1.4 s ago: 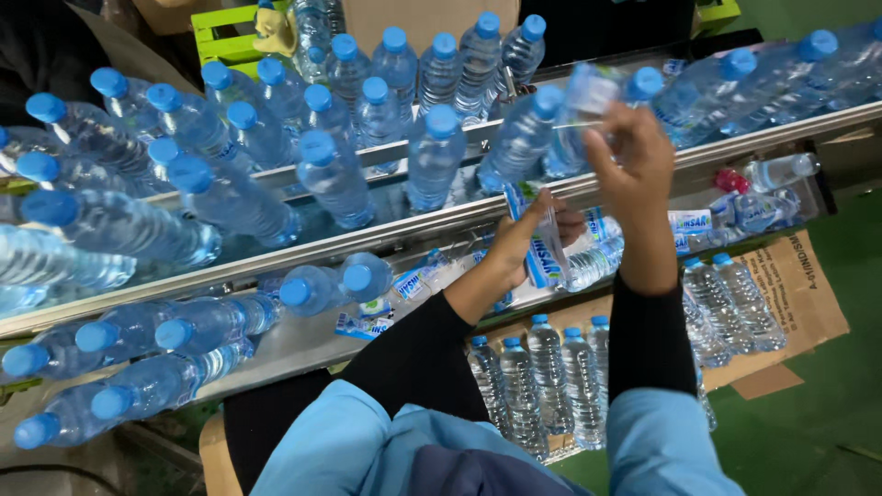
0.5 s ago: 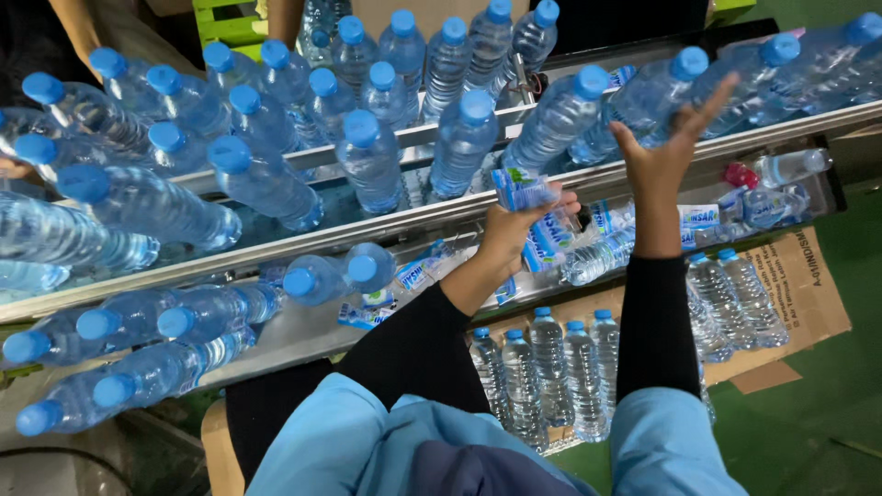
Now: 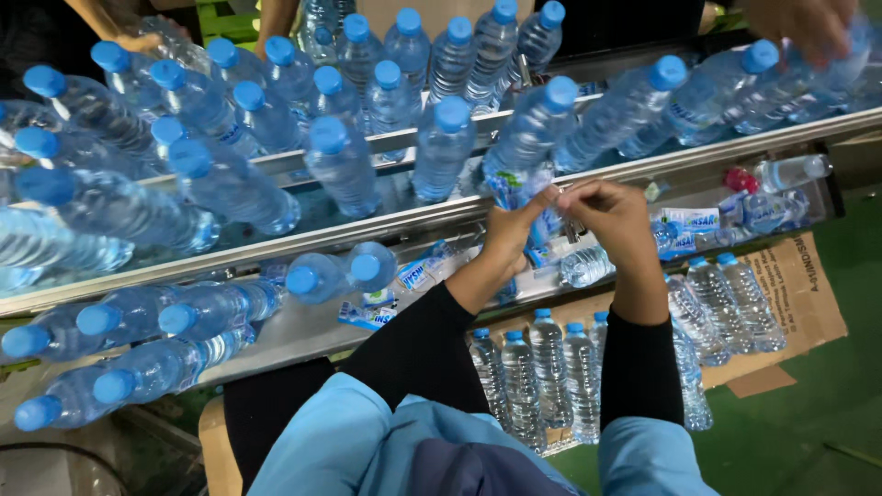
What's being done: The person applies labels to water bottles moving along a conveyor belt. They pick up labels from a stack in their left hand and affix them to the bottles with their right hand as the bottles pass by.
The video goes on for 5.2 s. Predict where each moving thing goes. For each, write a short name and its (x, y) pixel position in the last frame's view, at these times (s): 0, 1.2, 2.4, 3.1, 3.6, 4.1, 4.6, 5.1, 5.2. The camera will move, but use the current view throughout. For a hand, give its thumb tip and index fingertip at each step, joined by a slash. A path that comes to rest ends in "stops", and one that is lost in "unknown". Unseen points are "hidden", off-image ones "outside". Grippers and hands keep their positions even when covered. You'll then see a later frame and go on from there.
stack of blue and white labels: (528, 209) (534, 208) (520, 209) (507, 218) (498, 211) (491, 222) (482, 218) (469, 238) (465, 236)
plastic sleeve label: hidden hidden (536, 187) (575, 117) (624, 115) hidden hidden hidden hidden
plastic sleeve label: hidden hidden hidden hidden (504, 187) (508, 97) (610, 128) stops
plastic sleeve label: hidden hidden hidden hidden hidden hidden (501, 209) (470, 121) (479, 121)
left hand: (549, 196)/(538, 197) (548, 185)/(541, 206) (540, 183)/(524, 204) (524, 204)/(527, 178) (517, 195)/(512, 199) (509, 212)/(513, 179) (495, 201)/(498, 202) (458, 193)/(493, 202) (464, 199)/(487, 196)
right hand: (558, 205)/(563, 203) (649, 150)/(748, 143) (543, 200)/(555, 187) (559, 113)/(628, 50) (526, 195)/(534, 199) (519, 75)/(526, 66) (500, 215)/(514, 209) (465, 89)/(463, 82) (466, 105)/(475, 71)

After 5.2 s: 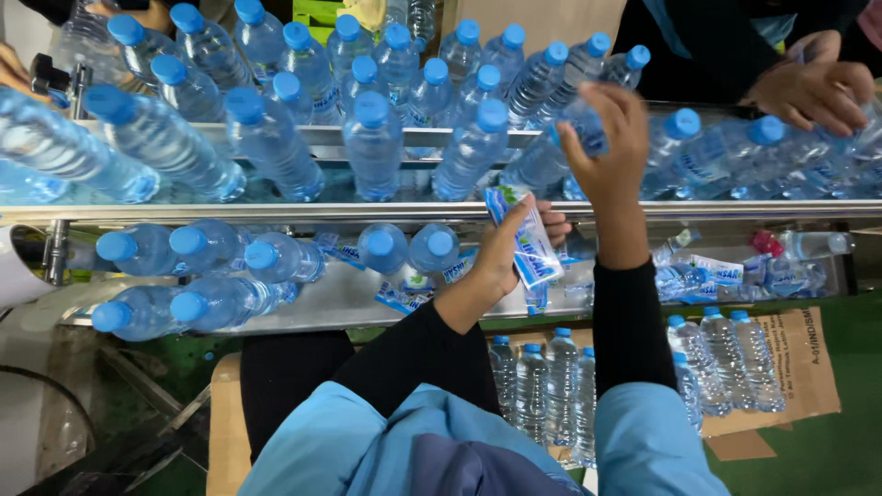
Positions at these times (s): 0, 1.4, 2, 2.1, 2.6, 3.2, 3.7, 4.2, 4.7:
stack of blue and white labels: (525, 238) (512, 232) (501, 219) (500, 231) (499, 222) (537, 262) (534, 265) (534, 266) (537, 256)
plastic sleeve label: hidden hidden (532, 220) (521, 226) (530, 222) (701, 118) (735, 97) (720, 147) (694, 158)
left hand: (534, 203)/(553, 205) (526, 225)/(530, 192) (524, 200)/(517, 198) (509, 195)/(518, 204) (527, 204)/(517, 198) (562, 233)/(571, 238) (548, 228)/(561, 237) (551, 231)/(562, 243) (564, 244)/(568, 238)
right hand: (566, 116)/(587, 87) (548, 140)/(599, 82) (559, 199)/(570, 205) (547, 185)/(567, 163) (521, 220)/(534, 196) (680, 137)/(696, 138) (725, 113)/(724, 133) (739, 120)/(800, 101) (800, 155)/outside

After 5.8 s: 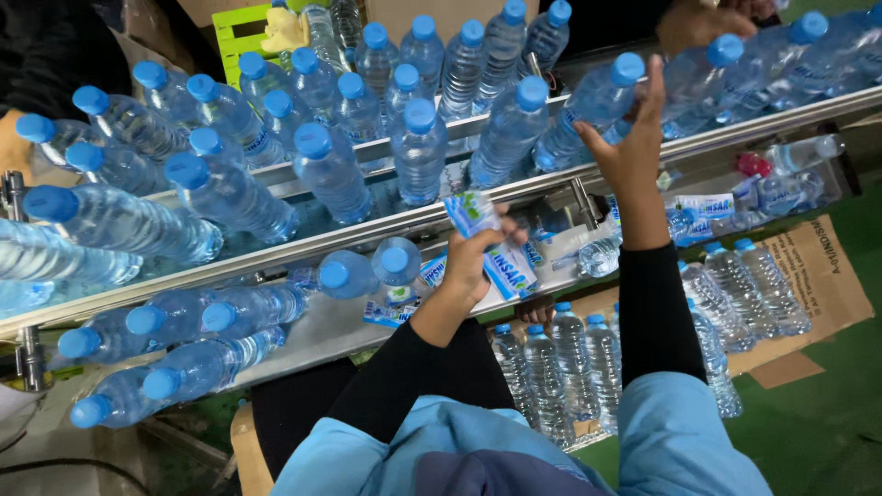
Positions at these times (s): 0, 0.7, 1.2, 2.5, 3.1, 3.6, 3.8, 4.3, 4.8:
stack of blue and white labels: (491, 245) (488, 245) (479, 246) (471, 249) (325, 391) (345, 394) (416, 386) (402, 347) (403, 320)
plastic sleeve label: hidden (551, 83) (557, 120) hidden hidden hidden hidden hidden hidden
plastic sleeve label: hidden hidden hidden (582, 81) (642, 91) hidden hidden hidden hidden
left hand: (506, 234)/(506, 208) (485, 199)/(499, 209) (496, 216)/(499, 204) (483, 240)/(488, 202) (334, 386)/(352, 339) (351, 388)/(357, 345) (431, 384)/(444, 347) (419, 343)/(433, 319) (413, 324)/(414, 319)
right hand: (576, 120)/(655, 61) (547, 111)/(556, 106) (537, 145)/(655, 98) (583, 72)/(583, 72) (629, 84)/(701, 33) (620, 284)/(637, 261) (534, 413)/(528, 379) (535, 386)/(537, 350) (540, 382)/(540, 341)

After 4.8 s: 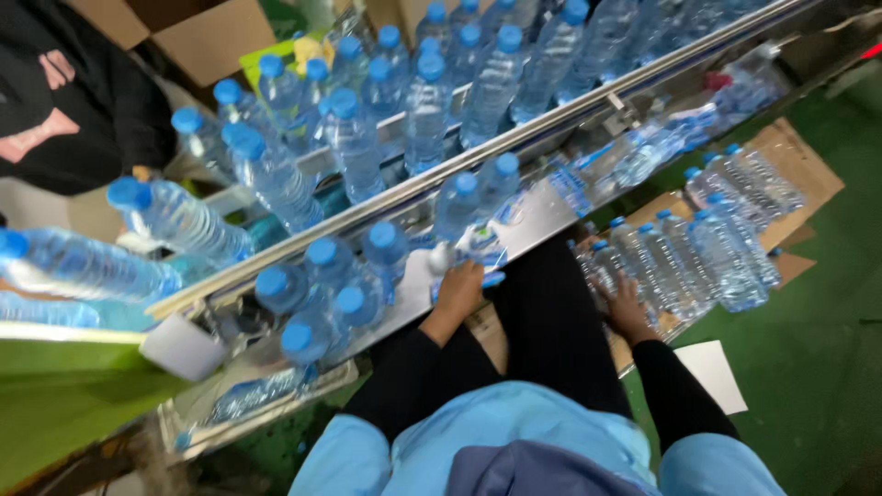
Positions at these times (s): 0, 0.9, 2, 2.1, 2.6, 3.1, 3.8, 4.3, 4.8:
stack of blue and white labels: (469, 282) (566, 224) (581, 160) (586, 157) (614, 144) (610, 118) (612, 113) (614, 133) (609, 144)
plastic sleeve label: hidden (578, 201) outside outside outside outside outside hidden hidden
left hand: (478, 283)/(478, 279) (588, 207)/(578, 203) (588, 143)/(600, 131) (591, 144)/(604, 130) (632, 130)/(631, 121) (623, 91)/(608, 101) (631, 84)/(625, 89) (625, 99)/(632, 103) (618, 137)/(625, 113)
right hand: (598, 314)/(589, 275) (582, 234)/(591, 190) outside outside (666, 8)/outside (657, 70)/(663, 67) (678, 15)/outside outside outside

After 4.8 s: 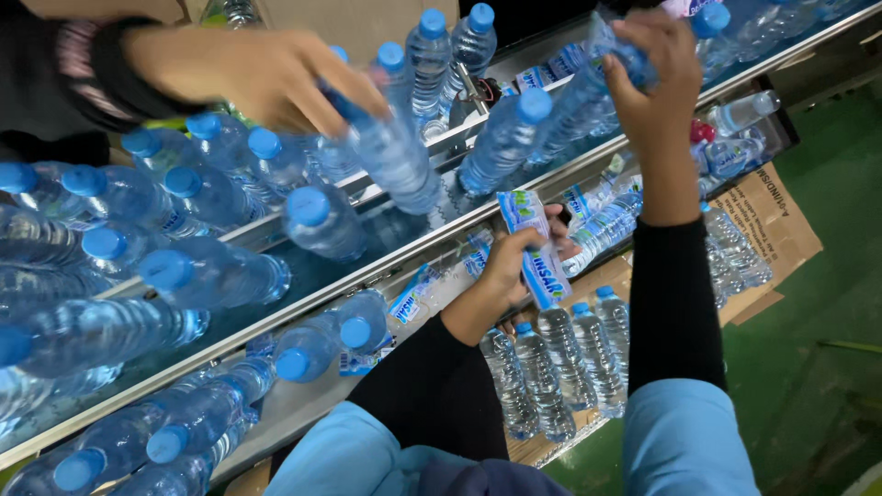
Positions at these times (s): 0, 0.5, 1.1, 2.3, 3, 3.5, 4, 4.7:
stack of blue and white labels: (535, 248) (514, 230) (468, 281) (462, 302) (452, 290) (429, 304) (445, 295) (412, 322)
plastic sleeve label: (609, 44) (641, 80) hidden hidden hidden hidden hidden hidden
plastic sleeve label: hidden (535, 219) (469, 133) hidden hidden hidden hidden hidden
plastic sleeve label: hidden hidden hidden (441, 124) (506, 143) hidden hidden hidden
plastic sleeve label: hidden hidden hidden hidden (488, 245) (415, 173) (475, 154) hidden
plastic sleeve label: hidden hidden hidden hidden hidden hidden (457, 285) (381, 185)
left hand: (546, 242)/(559, 210) (537, 202)/(524, 198) (482, 268)/(485, 231) (454, 269)/(479, 261) (441, 255)/(461, 256) (442, 292)/(441, 259) (466, 269)/(454, 265) (407, 296)/(428, 275)
right hand: (607, 50)/(617, 28) (533, 214)/(549, 196) (464, 149)/(461, 105) (446, 112)/(450, 106) (503, 237)/(511, 243) (389, 195)/(417, 119) (459, 294)/(466, 284) (391, 213)/(408, 182)

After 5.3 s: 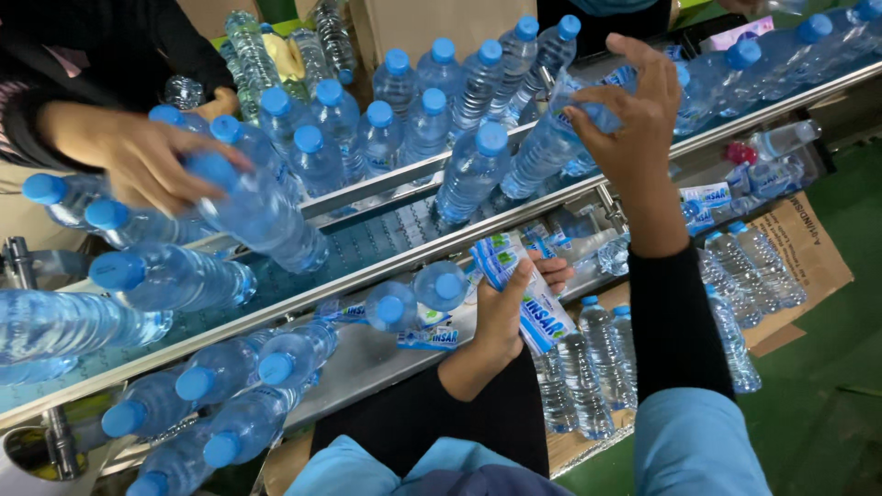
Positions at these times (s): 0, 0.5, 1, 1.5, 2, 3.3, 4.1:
stack of blue and white labels: (524, 291) (524, 264) (528, 269) (446, 384) (393, 321) (469, 269) (444, 275)
plastic sleeve label: (576, 105) (607, 128) hidden hidden hidden hidden hidden
plastic sleeve label: hidden hidden (569, 245) (450, 160) (462, 171) hidden hidden
left hand: (528, 262)/(541, 254) (551, 248)/(535, 235) (543, 235)/(541, 244) (464, 364)/(472, 369) (407, 303)/(425, 276) (484, 249)/(498, 236) (464, 280)/(471, 233)
right hand: (565, 100)/(576, 99) (579, 253)/(609, 188) (599, 240)/(606, 236) (460, 202)/(473, 189) (448, 183)/(533, 131) (505, 168)/(608, 97) (454, 146)/(457, 106)

